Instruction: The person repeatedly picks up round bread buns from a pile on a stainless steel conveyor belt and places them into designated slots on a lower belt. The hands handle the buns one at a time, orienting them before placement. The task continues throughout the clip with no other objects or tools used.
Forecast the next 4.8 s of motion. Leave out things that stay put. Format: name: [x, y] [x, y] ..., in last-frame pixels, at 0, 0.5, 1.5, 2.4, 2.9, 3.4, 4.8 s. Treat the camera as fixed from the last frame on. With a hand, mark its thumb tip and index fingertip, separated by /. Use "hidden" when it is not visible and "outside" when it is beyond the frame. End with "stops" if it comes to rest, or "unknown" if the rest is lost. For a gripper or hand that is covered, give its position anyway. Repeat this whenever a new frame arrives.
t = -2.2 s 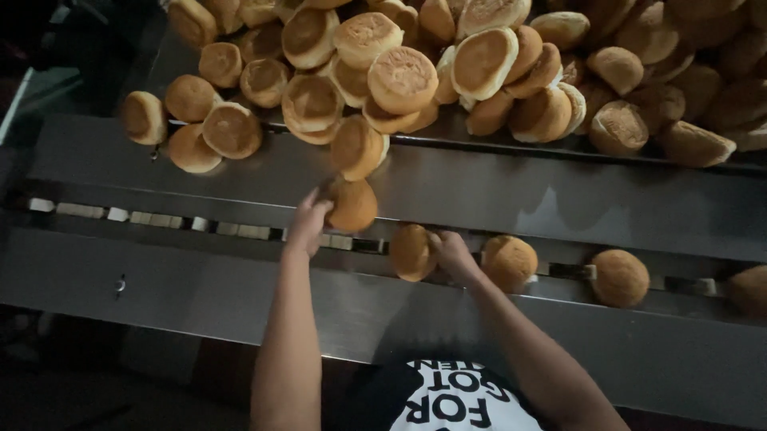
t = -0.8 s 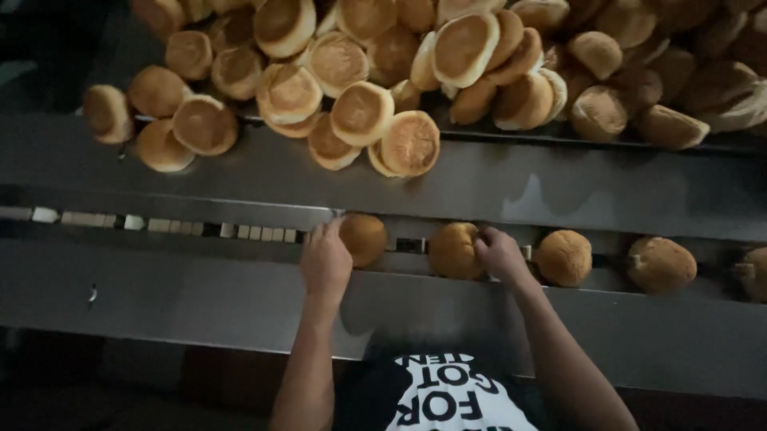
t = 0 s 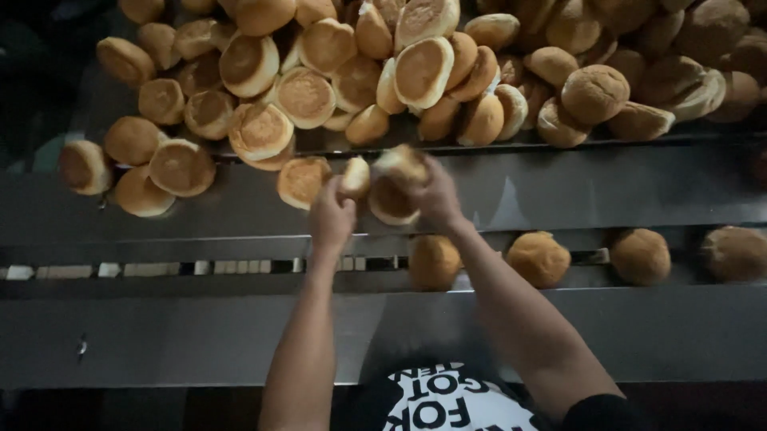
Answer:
round bread bun: [354, 178] [299, 258] [556, 257] [556, 257] [556, 257] [556, 257] hidden
round bread bun: [401, 168] [427, 264] [664, 255] [664, 255] [664, 255] [664, 255] hidden
round bread bun: [393, 201] [393, 201] [370, 218] [369, 271] [445, 260] stops
round bread bun: [303, 182] [303, 182] [266, 202] [357, 262] stops
round bread bun: [260, 131] [260, 131] [260, 131] [260, 131] [266, 131] [312, 207] [522, 266]
round bread bun: [481, 120] [481, 120] [481, 120] [481, 120] [481, 120] [468, 155] [654, 262]
left hand: [347, 202]/[342, 179] [283, 271]/[280, 257] [300, 223]/[283, 187] [267, 258]/[252, 243] [288, 169]/[267, 126] [297, 203]/[304, 204] [364, 218]/[354, 196]
right hand: [399, 184]/[417, 155] [442, 251]/[441, 251] [389, 228]/[397, 206] [406, 258]/[414, 252] [472, 162]/[505, 142] [479, 154]/[476, 159] [433, 106]/[469, 85]

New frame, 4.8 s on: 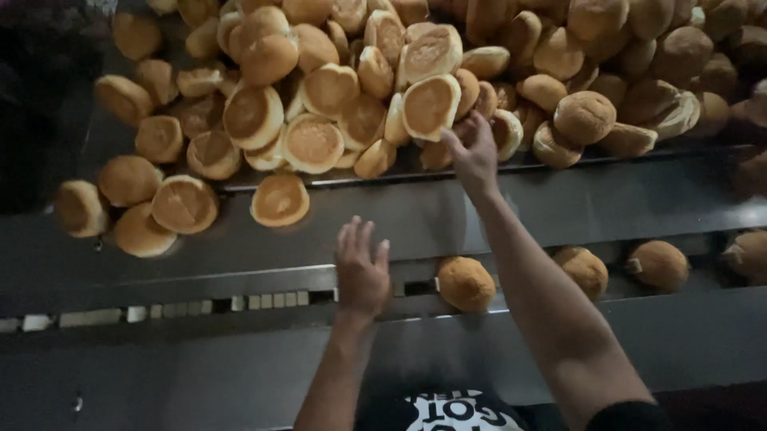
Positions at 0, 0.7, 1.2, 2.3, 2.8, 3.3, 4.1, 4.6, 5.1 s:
round bread bun: [430, 107] [423, 231] [417, 306] [729, 297] [729, 297] [729, 297] [729, 297] hidden hidden
round bread bun: hidden [415, 186] [324, 245] [350, 321] [448, 316] [534, 317] stops
round bread bun: hidden [449, 145] [366, 209] [497, 255] [515, 293] [635, 304] stops
round bread bun: hidden hidden [415, 249] [415, 249] [415, 249] [424, 227] [323, 301] [395, 290] [428, 284]
round bread bun: hidden hidden hidden [394, 211] [394, 211] [407, 241] [428, 289] [471, 285] [471, 285]
round bread bun: hidden hidden [444, 151] [444, 151] [444, 151] [444, 151] [444, 151] [444, 151] [430, 164]
left hand: [383, 243]/[370, 222] [385, 200]/[363, 191] [290, 233]/[283, 247] [317, 294]/[304, 284] [383, 273]/[371, 257] [431, 254]/[417, 235] [319, 298]/[303, 292] [376, 286]/[373, 280] [437, 295]/[428, 274]
right hand: [441, 130]/[474, 109] [415, 263]/[399, 243] [407, 314]/[395, 312] [474, 233]/[473, 217] [498, 309]/[494, 262] [505, 284]/[532, 242] [434, 321]/[431, 270] [456, 224]/[472, 202] [423, 164]/[434, 141]

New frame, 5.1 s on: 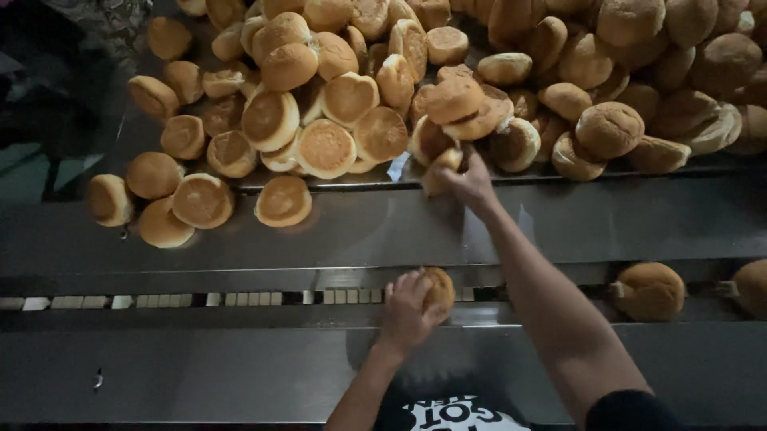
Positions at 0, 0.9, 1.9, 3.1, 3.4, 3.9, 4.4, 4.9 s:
round bread bun: [283, 201] [283, 201] [289, 207] [384, 306] [427, 326] stops
round bread bun: [434, 293] [533, 296] [533, 296] hidden hidden hidden hidden hidden
round bread bun: [443, 171] [357, 294] [604, 302] [604, 302] [604, 302] [604, 302] [604, 302] hidden
round bread bun: [430, 140] [408, 242] [709, 309] [709, 309] [709, 309] hidden hidden hidden
round bread bun: [453, 98] [453, 98] [492, 236] [492, 313] stops
round bread bun: [380, 134] [380, 134] [380, 134] [380, 134] [380, 134] [401, 186] [439, 298] [623, 390]
round bread bun: [325, 148] [325, 148] [325, 148] [325, 148] [325, 148] [356, 189] [314, 184] [320, 268]
left hand: [442, 305]/[434, 283] [368, 288]/[349, 274] [326, 238]/[294, 213] [361, 305]/[349, 289] [377, 278]/[367, 252] [363, 226]/[350, 182] [302, 189]/[297, 178] [299, 276]/[318, 257]
right hand: [437, 172]/[449, 148] [421, 253]/[424, 235] [486, 255]/[499, 224] [530, 202]/[543, 188] [443, 214]/[440, 173] [407, 204]/[407, 185] [469, 289]/[454, 278] [443, 280]/[445, 252]

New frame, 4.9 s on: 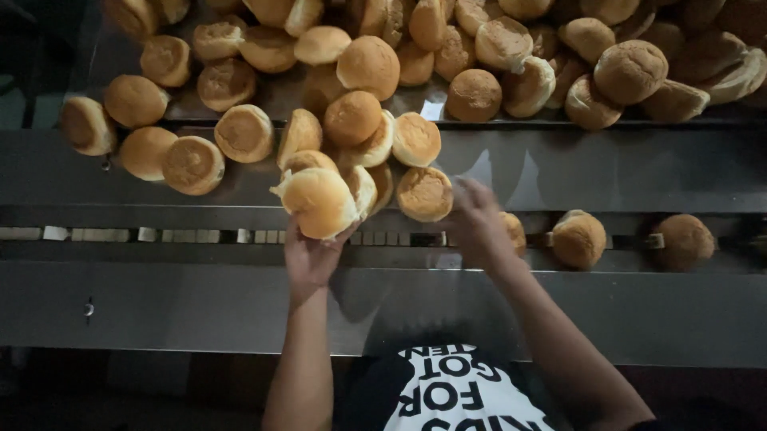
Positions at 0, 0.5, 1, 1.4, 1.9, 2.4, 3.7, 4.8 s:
round bread bun: [318, 201] [328, 168] [427, 157] [458, 232] [492, 235] stops
round bread bun: [424, 194] [438, 242] [544, 255] [544, 255] [544, 255] [544, 255] [544, 255] hidden
round bread bun: hidden [304, 146] [316, 181] [316, 181] [351, 235] [394, 241] [625, 237] [625, 237]
round bread bun: [300, 135] [300, 135] [300, 135] [300, 135] [304, 214] [357, 234] outside outside
round bread bun: hidden hidden hidden [331, 159] [331, 159] [331, 159] [416, 167] [590, 84]
round bread bun: hidden hidden hidden hidden hidden hidden [475, 152] [715, 78]
round bread bun: hidden hidden hidden hidden hidden hidden [587, 197] outside
left hand: [295, 208]/[315, 190] [305, 180]/[325, 159] [399, 204]/[382, 168] [376, 205]/[367, 176] [368, 239]/[321, 215] [353, 239]/[340, 205] [405, 159]/[410, 160] [632, 110]/[622, 86]
right hand: [443, 223]/[448, 193] [443, 226]/[450, 219] [429, 187]/[464, 138] [474, 252]/[469, 204] [440, 257]/[453, 212] [412, 253]/[410, 218] [537, 231]/[549, 196] [560, 208]/[563, 203]

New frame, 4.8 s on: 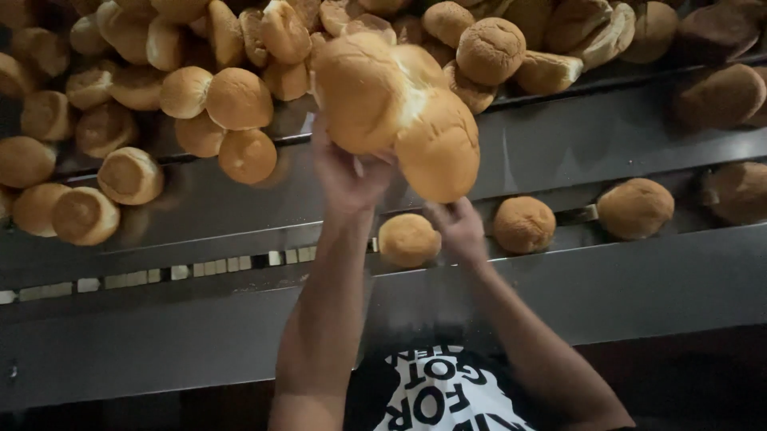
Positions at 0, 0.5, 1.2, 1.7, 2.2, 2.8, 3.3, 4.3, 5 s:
round bread bun: [360, 91] [372, 133] [370, 156] [379, 155] [380, 168] [409, 235] [405, 225] stops
round bread bun: [413, 78] [424, 140] [421, 178] [432, 180] [428, 193] [539, 226] [617, 212] hidden hidden
round bread bun: [437, 146] [426, 204] [430, 233] [498, 226] [552, 222] [552, 222] [552, 222] hidden hidden
round bread bun: hidden hidden [298, 175] [298, 175] [298, 175] [298, 175] [291, 173] [521, 240] [521, 240]
round bread bun: [545, 72] [545, 72] [545, 72] [545, 72] [545, 72] [545, 72] [521, 91] [476, 228] [476, 228]
round bread bun: [399, 82] [399, 82] [399, 82] [399, 82] [399, 82] [399, 82] [399, 82] [399, 82] [373, 225]
round bread bun: [247, 156] [247, 156] [247, 156] [247, 156] [247, 156] [247, 156] [247, 156] [247, 156] [294, 204]
left hand: [361, 120]/[363, 93] [334, 131]/[368, 118] [422, 203]/[439, 190] [432, 203]/[425, 147] [386, 184]/[395, 172] [429, 270]/[439, 254] [334, 196]/[300, 159] [284, 235]/[267, 208] [306, 225]/[309, 208]
right hand: [427, 207]/[437, 199] [457, 207]/[457, 164] [464, 220]/[450, 191] [522, 229]/[538, 204] [434, 216]/[432, 182] [531, 231]/[546, 202] [515, 109]/[530, 87] [376, 124]/[386, 90] [383, 255]/[360, 234]

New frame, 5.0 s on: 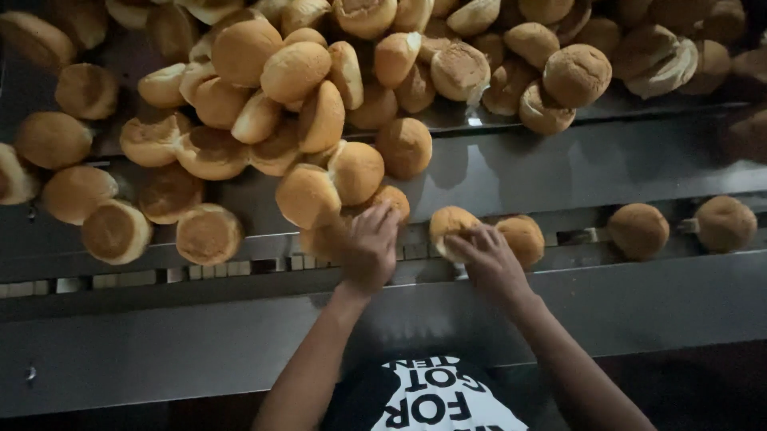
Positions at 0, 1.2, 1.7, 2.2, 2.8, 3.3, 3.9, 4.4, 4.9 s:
round bread bun: [454, 231] [575, 248] [575, 248] [575, 248] hidden hidden hidden hidden hidden
round bread bun: [386, 206] [451, 243] [514, 259] [626, 282] [626, 282] hidden hidden hidden hidden
round bread bun: [326, 239] [346, 283] [511, 326] [511, 326] [511, 326] [511, 326] [511, 326] hidden hidden
round bread bun: [308, 196] [308, 196] [432, 221] [391, 262] [426, 281] [383, 381] stops
round bread bun: [356, 172] [356, 172] [356, 172] [356, 172] [511, 203] [338, 283] [423, 327] stops
round bread bun: [209, 233] [209, 233] [209, 233] [209, 233] [209, 233] [194, 236] [295, 293] [411, 300] [411, 300]
round bread bun: hidden [367, 171] [367, 171] [367, 171] [367, 171] [367, 171] [367, 171] [390, 183] [351, 260]
left hand: [393, 227]/[400, 211] [362, 285]/[362, 256] [431, 245]/[441, 209] [383, 274]/[379, 234] [453, 282]/[439, 239] [253, 242]/[194, 214] [314, 266]/[312, 241] [305, 254]/[304, 242] [209, 216]/[160, 192]
right hand: [465, 261]/[446, 240] [453, 252]/[446, 213] [504, 265]/[509, 246] [546, 243]/[568, 207] [500, 207]/[547, 159] [355, 288]/[349, 240] [381, 216]/[378, 165] [408, 189]/[404, 181] [378, 248]/[387, 241]

